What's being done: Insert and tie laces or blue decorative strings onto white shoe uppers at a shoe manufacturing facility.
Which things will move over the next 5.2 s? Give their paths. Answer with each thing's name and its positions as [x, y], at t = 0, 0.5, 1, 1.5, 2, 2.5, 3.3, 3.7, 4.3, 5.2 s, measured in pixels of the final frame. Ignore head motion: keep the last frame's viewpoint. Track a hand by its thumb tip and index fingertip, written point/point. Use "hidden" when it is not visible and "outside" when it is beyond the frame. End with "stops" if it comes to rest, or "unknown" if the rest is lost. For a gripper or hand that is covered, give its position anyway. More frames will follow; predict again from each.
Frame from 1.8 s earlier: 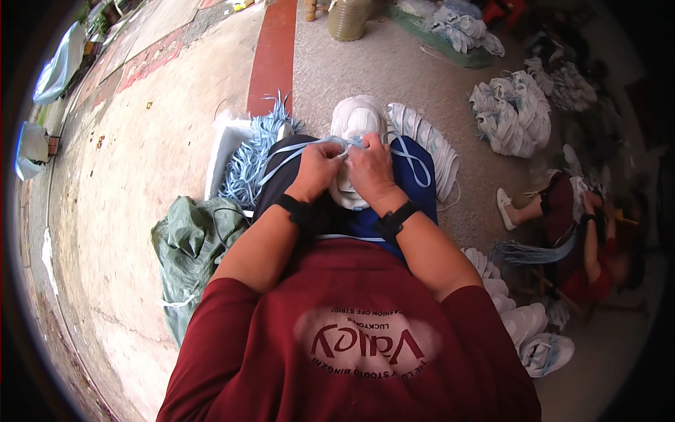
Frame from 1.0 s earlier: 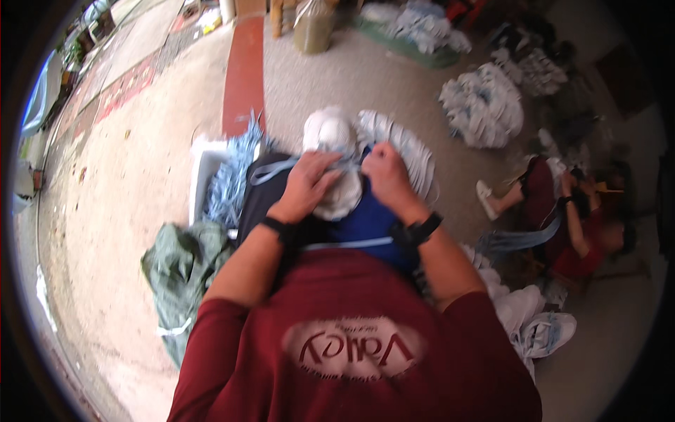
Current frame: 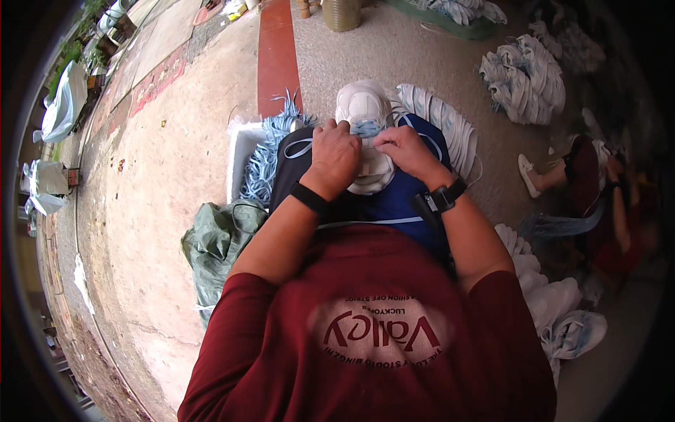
left hand: [355, 149]/[352, 149] [354, 146]/[352, 148] [359, 147]/[357, 145] [365, 143]/[365, 141] [371, 143]/[367, 137] [406, 168]/[408, 165] [385, 210]/[383, 204] [382, 211]/[380, 208] [355, 155]/[355, 150] [352, 151]/[351, 146]
right hand: [379, 146]/[377, 144] [383, 142]/[382, 144] [384, 140]/[382, 140] [387, 136]/[387, 135] [382, 135]/[383, 139] [386, 136]/[386, 140] [382, 144]/[382, 144] [378, 140]/[377, 142] [372, 143]/[370, 140] [368, 142]/[368, 140]

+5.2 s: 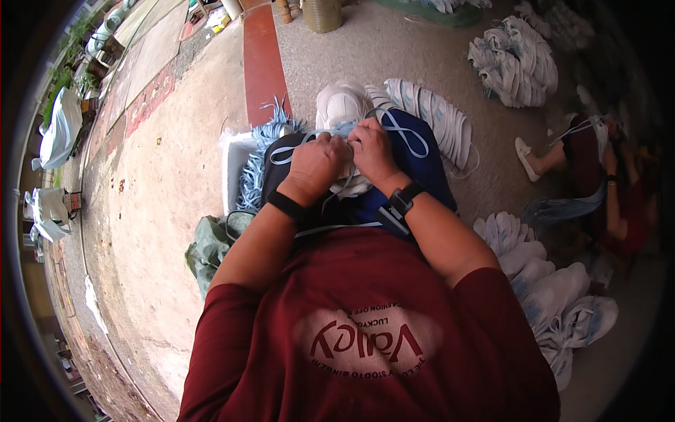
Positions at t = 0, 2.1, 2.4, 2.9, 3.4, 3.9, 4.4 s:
left hand: [338, 152]/[336, 148] [178, 195]/[179, 200] [245, 169]/[235, 158] [341, 124]/[337, 126] [345, 138]/[338, 140] [345, 143]/[341, 137] [332, 133]/[326, 138]
right hand: [354, 141]/[353, 140] [519, 147]/[521, 148] [438, 140]/[440, 134] [374, 134]/[372, 129] [368, 138]/[366, 134] [353, 137]/[361, 140] [357, 139]/[366, 136]

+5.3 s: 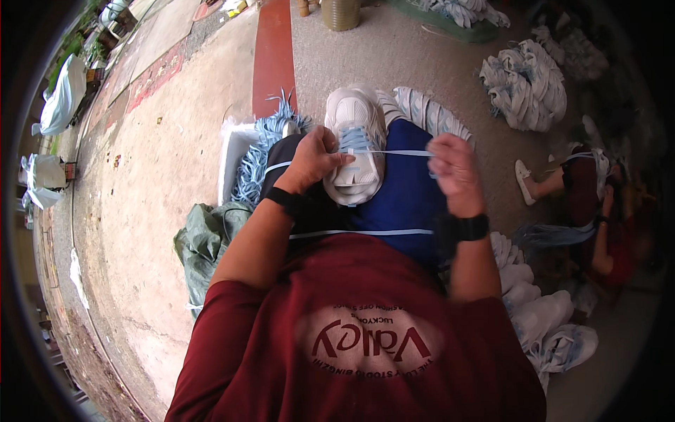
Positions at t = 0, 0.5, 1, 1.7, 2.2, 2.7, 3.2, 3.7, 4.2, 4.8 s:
left hand: [351, 158]/[334, 146] [320, 154]/[308, 160] [343, 171]/[330, 154] [311, 155]/[311, 142] [205, 202]/[206, 201] [187, 238]/[187, 240] [284, 189]/[286, 192] [327, 154]/[322, 157] stops
right hand: [425, 146]/[430, 149] [394, 160]/[397, 148] [368, 161]/[378, 154] [390, 156]/[396, 157] [502, 195]/[502, 198] [537, 238]/[538, 241] [435, 187]/[439, 193] [374, 145]/[384, 150] [369, 149]/[376, 152] [377, 154]/[373, 153]

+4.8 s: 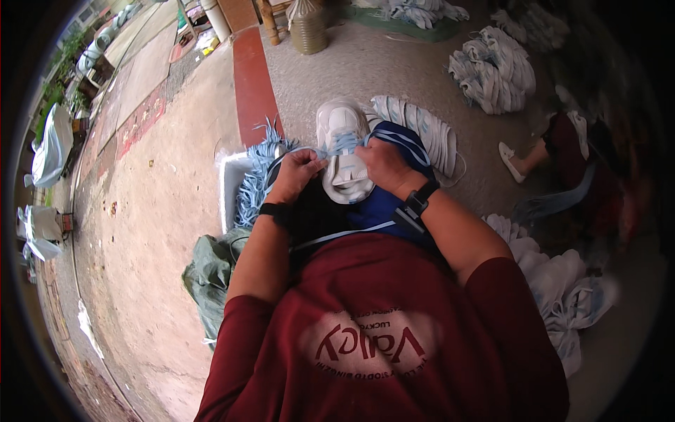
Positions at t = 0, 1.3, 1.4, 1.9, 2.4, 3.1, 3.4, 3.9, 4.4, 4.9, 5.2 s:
left hand: [324, 162]/[319, 166] [334, 151]/[329, 154] [337, 150]/[332, 155] [342, 160]/[335, 160] [329, 157]/[328, 157] [348, 164]/[342, 164] [236, 208]/[230, 205] [306, 162]/[301, 166] [316, 139]/[315, 135] [308, 145]/[306, 142] [322, 145]/[324, 152]
right hand: [367, 156]/[363, 155] [355, 158]/[345, 152] [356, 158]/[344, 153] [353, 157]/[343, 154] [339, 159]/[341, 155] [390, 165]/[388, 169] [477, 172]/[476, 174] [375, 153]/[377, 148] [363, 143]/[361, 149] [377, 155]/[382, 156] [392, 160]/[397, 158]

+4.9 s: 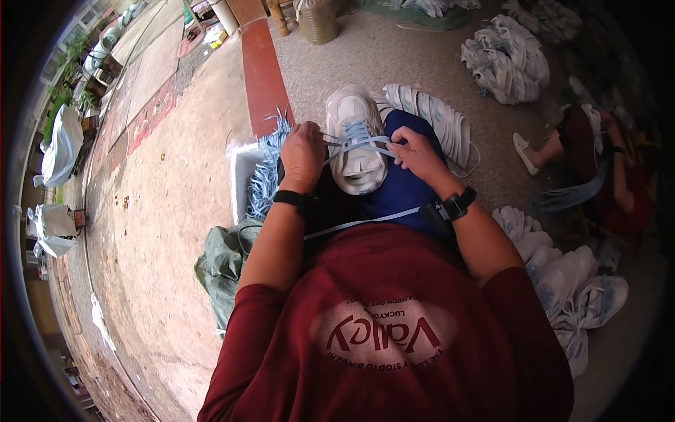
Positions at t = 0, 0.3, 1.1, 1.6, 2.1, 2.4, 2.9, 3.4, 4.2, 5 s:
light blue shoelace: [356, 136] [359, 135] [355, 137] [358, 142] [354, 137] [351, 139] [356, 136] [341, 154] [358, 134] [356, 136]
left hand: [318, 134]/[316, 132] [331, 134]/[334, 142] [286, 160]/[281, 168] [323, 200]/[320, 197] [316, 194]/[316, 191] [317, 195]/[316, 192] [317, 194]/[316, 191] [325, 193]/[323, 184] [335, 136]/[339, 135] [316, 144]/[312, 144]
right hand: [388, 144]/[394, 145] [404, 149]/[409, 147] [488, 147]/[489, 148] [329, 379]/[274, 389] [351, 415]/outside [377, 416]/outside [395, 414]/outside [374, 178]/[355, 168] [395, 131]/[393, 132] [409, 151]/[412, 150]

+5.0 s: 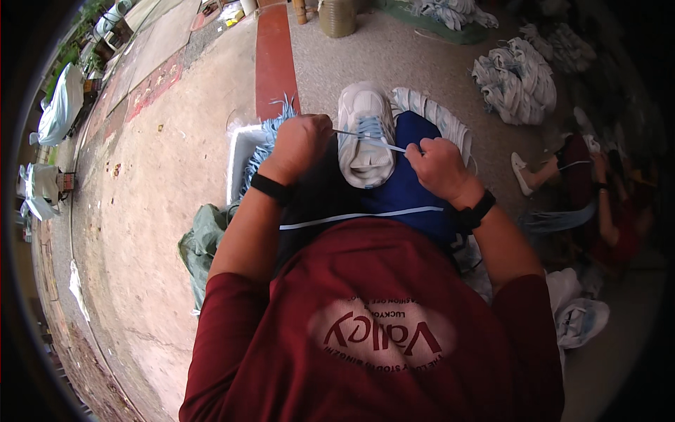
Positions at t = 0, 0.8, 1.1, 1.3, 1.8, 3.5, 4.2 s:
left hand: [328, 131]/[323, 131] [339, 125]/[335, 123] [333, 132]/[330, 130] [330, 136]/[327, 135] [327, 141]/[323, 140] [348, 148]/[344, 150] [342, 136]/[337, 139]
right hand: [418, 152]/[421, 151] [390, 132]/[395, 134] [402, 146]/[399, 142] [397, 141]/[403, 146] [395, 143]/[399, 148] [393, 137]/[403, 140] [380, 136]/[385, 138]

